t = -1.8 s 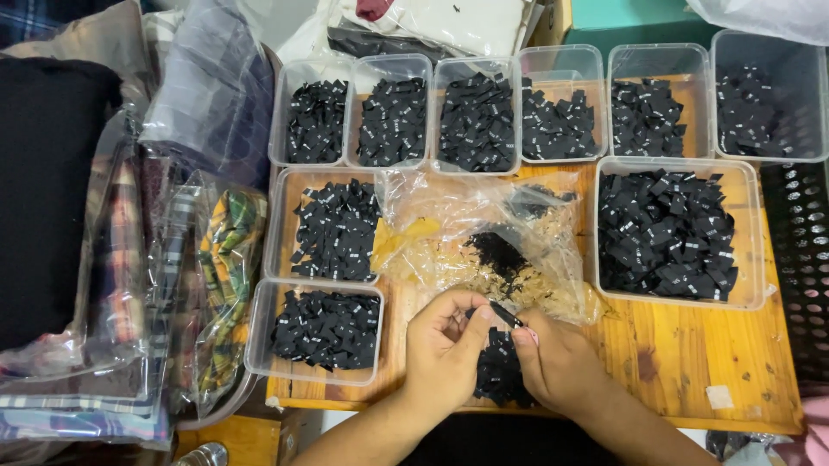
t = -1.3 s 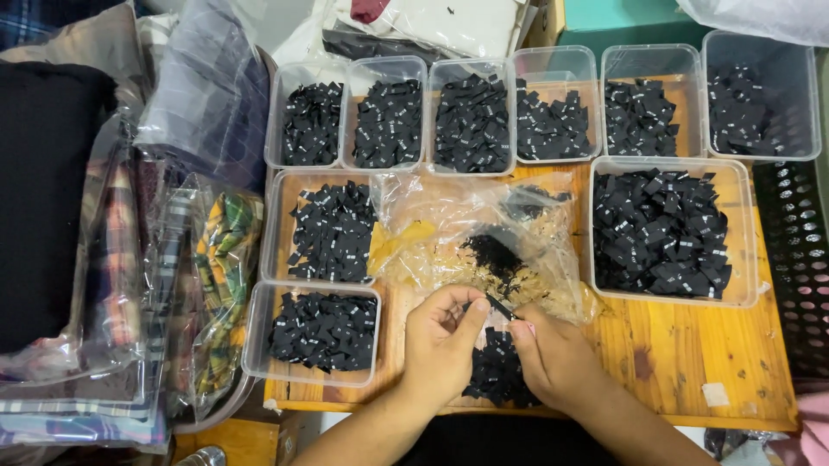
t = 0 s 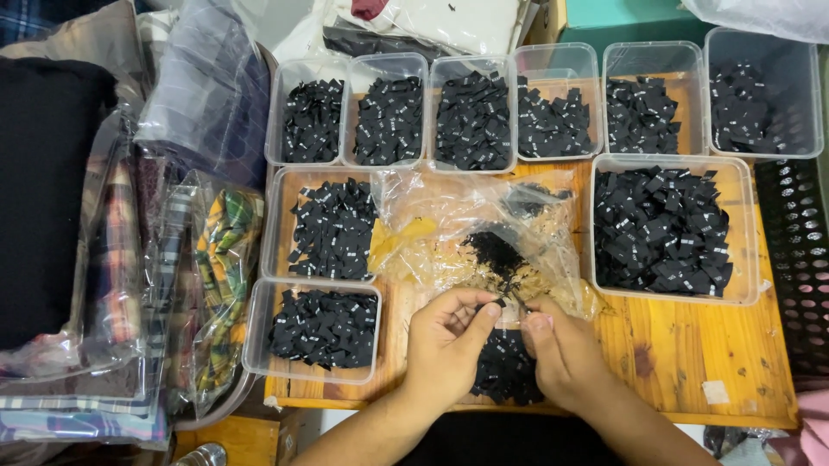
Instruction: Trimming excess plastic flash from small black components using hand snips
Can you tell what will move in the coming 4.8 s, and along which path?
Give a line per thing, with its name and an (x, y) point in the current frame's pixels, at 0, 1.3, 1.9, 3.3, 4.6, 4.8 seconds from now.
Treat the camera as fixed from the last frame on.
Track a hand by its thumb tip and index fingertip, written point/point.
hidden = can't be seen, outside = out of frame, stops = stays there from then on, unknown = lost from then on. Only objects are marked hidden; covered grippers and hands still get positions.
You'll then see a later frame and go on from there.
thread snips with pink-wrapped handle: (528, 313) (553, 316) (569, 302) (527, 333) (518, 324) (518, 319)
small black label: (496, 303) (512, 324) (520, 313) (505, 316) (500, 307) (499, 301)
left hand: (495, 309)/(496, 300) (506, 331)/(500, 295) (502, 329)/(514, 306) (503, 322)/(502, 313) (497, 310)/(498, 308) (498, 303)/(500, 304)
right hand: (533, 317)/(523, 338) (527, 329)/(522, 321) (538, 310)/(532, 317) (530, 340)/(519, 337) (522, 330)/(518, 340) (521, 323)/(520, 335)

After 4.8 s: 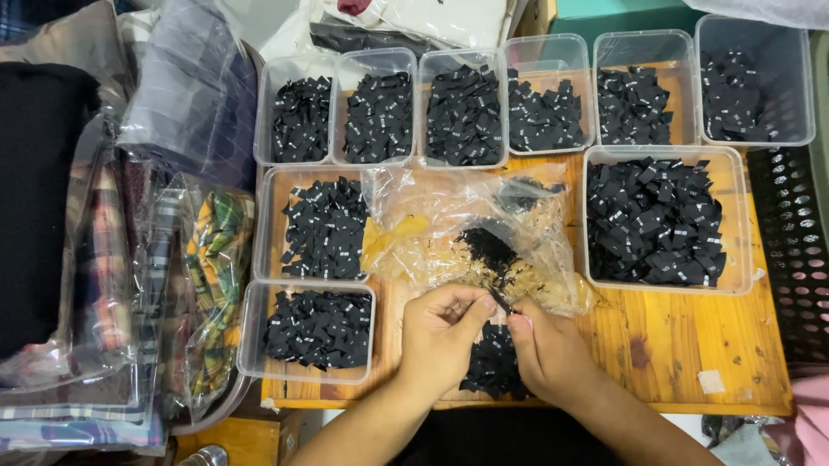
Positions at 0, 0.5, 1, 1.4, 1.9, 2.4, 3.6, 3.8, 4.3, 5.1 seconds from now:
thread snips with pink-wrapped handle: (513, 315) (513, 306) (546, 308) (550, 315) (555, 325) (549, 321) (547, 330) (540, 329) (536, 325) (546, 319)
small black label: (492, 298) (493, 291) (485, 291) (472, 295) hidden hidden hidden hidden hidden hidden
small black label: hidden hidden hidden hidden hidden hidden hidden (460, 341) (495, 337) (498, 329)
left hand: (491, 299)/(494, 300) (490, 294)/(489, 290) (455, 293)/(484, 282) (470, 303)/(475, 287) (346, 145)/(353, 130) (421, 240)/(437, 232) (437, 353)/(452, 349) (453, 342)/(461, 338) (483, 337)/(490, 319) (487, 333)/(490, 333)
right hand: (516, 319)/(515, 330) (517, 313)/(516, 329) (556, 305)/(544, 338) (558, 310)/(550, 344) (563, 322)/(555, 353) (558, 319)/(557, 350) (549, 333)/(542, 356) (547, 332)/(531, 353) (506, 353)/(508, 355) (513, 332)/(509, 326)

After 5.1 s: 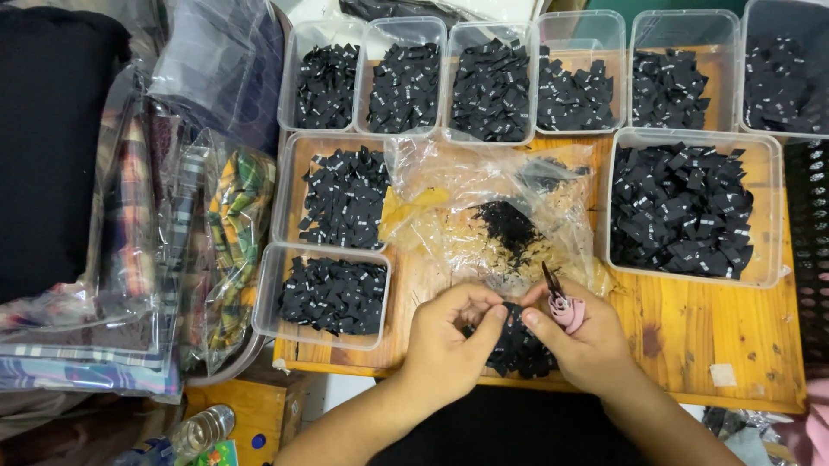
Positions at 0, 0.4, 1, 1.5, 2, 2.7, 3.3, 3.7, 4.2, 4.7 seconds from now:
thread snips with pink-wrapped handle: (561, 302) (561, 298) (526, 314) (529, 313) (526, 312) (525, 307) stops
small black label: (512, 308) (512, 304) (500, 287) (507, 292) (507, 291) (506, 287) (501, 280) stops
left hand: (502, 310)/(504, 310) (516, 316)/(516, 297) (497, 288)/(499, 292) (503, 295)/(508, 296) (504, 295)/(506, 297) (505, 290)/(506, 294) (500, 283)/(502, 284) stops
right hand: (527, 312)/(523, 306) (525, 306)/(523, 308) (536, 323)/(522, 327) (532, 323)/(519, 314) stops

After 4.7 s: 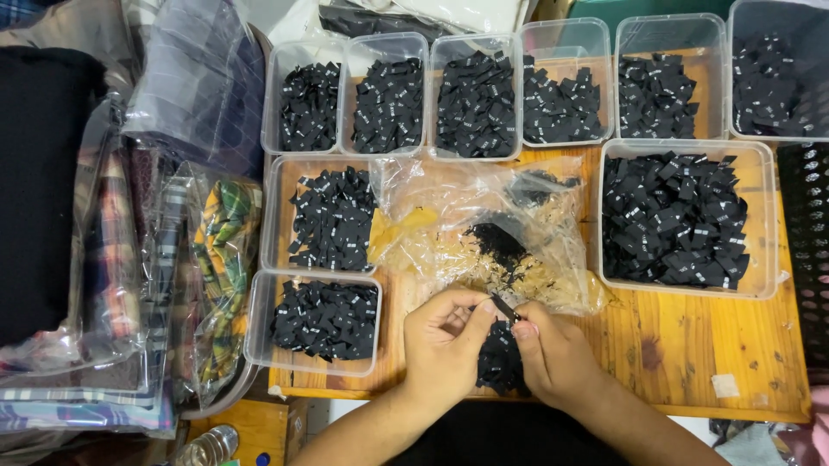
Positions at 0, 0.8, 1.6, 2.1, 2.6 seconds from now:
thread snips with pink-wrapped handle: (517, 320) (518, 314) (548, 314) stops
left hand: (491, 303)/(493, 307) (494, 303)/(497, 304) (496, 302)/(501, 296) (491, 303)/(498, 281) (482, 299)/(479, 287)
right hand: (521, 326)/(514, 331) (521, 320)/(515, 333) (559, 315)/(529, 322) (545, 332)/(523, 327) (564, 310)/(516, 331)

